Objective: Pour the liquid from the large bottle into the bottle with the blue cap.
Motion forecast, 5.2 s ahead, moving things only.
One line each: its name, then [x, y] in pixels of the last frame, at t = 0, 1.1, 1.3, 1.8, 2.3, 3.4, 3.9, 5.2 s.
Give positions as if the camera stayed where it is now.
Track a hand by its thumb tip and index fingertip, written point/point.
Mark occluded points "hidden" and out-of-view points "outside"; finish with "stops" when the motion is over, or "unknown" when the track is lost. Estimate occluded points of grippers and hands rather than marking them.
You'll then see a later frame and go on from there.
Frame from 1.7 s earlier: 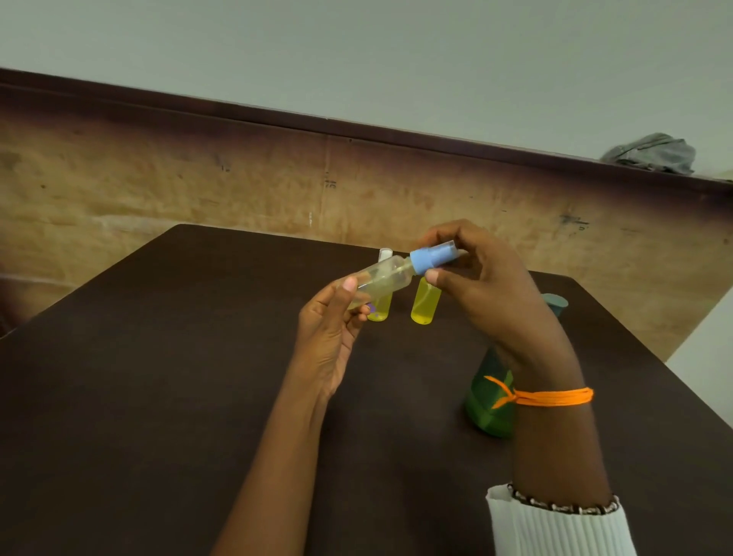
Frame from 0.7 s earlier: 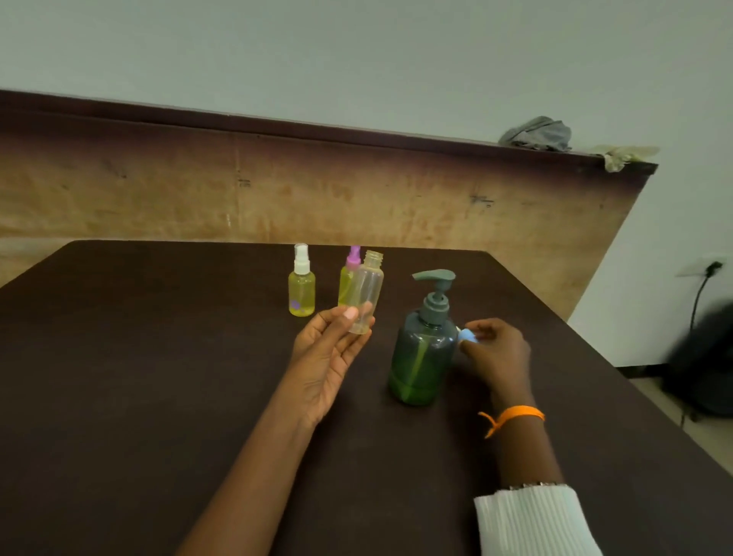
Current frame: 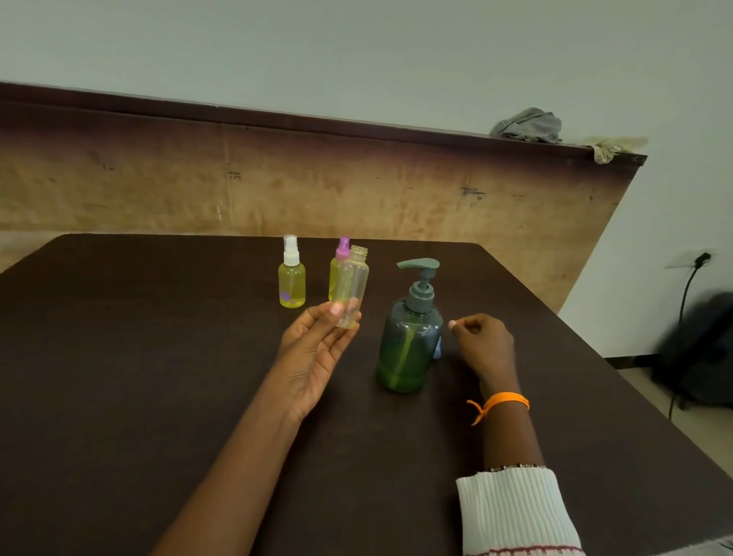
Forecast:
small clear plastic bottle: [350, 288] [366, 291] [365, 297] [374, 299] [371, 296] [373, 292] stops
large green pump bottle: [409, 339] [397, 340] [395, 341] [394, 346] [397, 342] [397, 344] [398, 347] [404, 340]
left hand: [339, 306]/[341, 296] [347, 303]/[355, 293] [346, 300]/[351, 293] [347, 309]/[356, 294] [352, 316]/[352, 291] [349, 308]/[345, 294] stops
right hand: [452, 319]/[453, 325] [441, 277]/[422, 254] [441, 278]/[422, 257] [439, 278]/[420, 273] [438, 273]/[420, 271] [441, 265]/[422, 267] [440, 269]/[420, 269] [441, 251]/[427, 262]

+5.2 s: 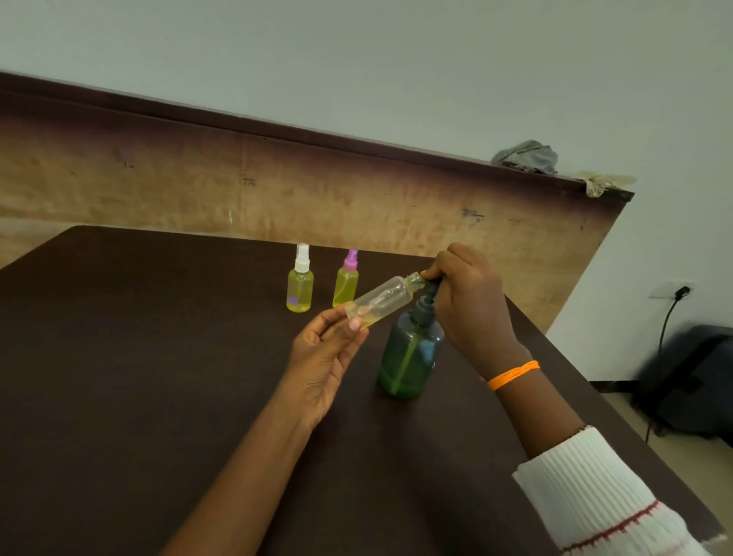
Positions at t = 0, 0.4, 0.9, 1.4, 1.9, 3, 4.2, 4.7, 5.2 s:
right hand: [446, 271]/[432, 279] [447, 278]/[430, 283] [448, 280]/[429, 276] [449, 280]/[432, 280] [444, 281]/[431, 278] [451, 295]/[430, 280] [445, 277]/[427, 281] [442, 270]/[428, 278] [438, 282]/[425, 279]

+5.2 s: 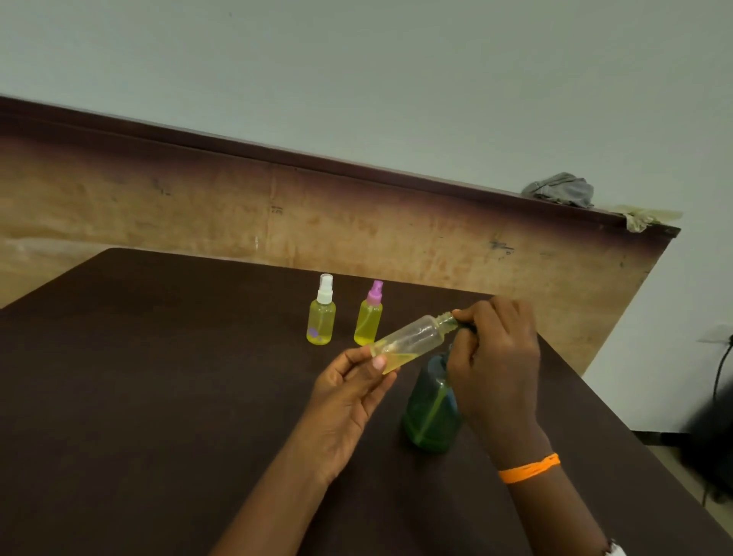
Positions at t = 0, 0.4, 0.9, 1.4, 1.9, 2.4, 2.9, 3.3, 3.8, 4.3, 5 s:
right hand: [473, 325]/[458, 320] [476, 336]/[457, 322] [486, 324]/[461, 323] [479, 321]/[459, 321] [479, 318]/[458, 320] [476, 327]/[456, 315] [480, 320]/[461, 318] [476, 325]/[458, 321] [468, 338]/[456, 316] [466, 336]/[454, 319] [475, 345]/[461, 316]

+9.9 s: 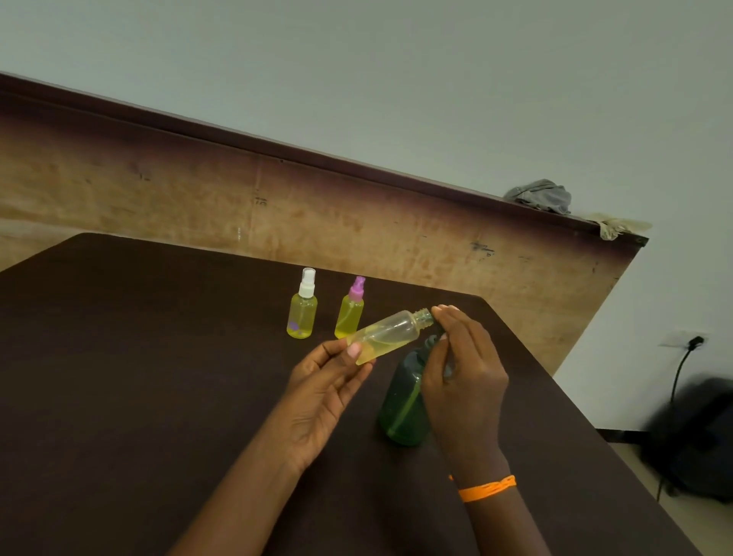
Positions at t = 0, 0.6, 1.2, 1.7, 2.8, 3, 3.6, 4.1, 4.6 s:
right hand: [448, 336]/[440, 307] [441, 360]/[441, 311] [438, 336]/[433, 313] [436, 332]/[434, 316] [449, 330]/[434, 312] [441, 356]/[434, 315] [442, 342]/[430, 311] [446, 333]/[429, 311] [431, 338]/[428, 317]

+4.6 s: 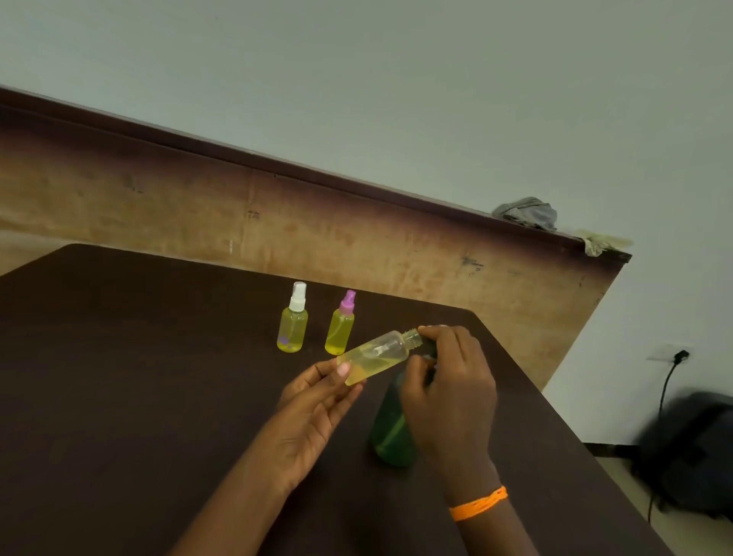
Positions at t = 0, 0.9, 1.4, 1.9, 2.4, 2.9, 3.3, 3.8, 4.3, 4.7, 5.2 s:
right hand: [418, 354]/[416, 332] [424, 364]/[424, 324] [427, 365]/[428, 322] [431, 361]/[428, 320] [430, 360]/[430, 318] [430, 344]/[419, 324] [430, 364]/[427, 323] [440, 349]/[425, 327] [437, 341]/[421, 332] [437, 353]/[421, 327] [445, 336]/[430, 337]

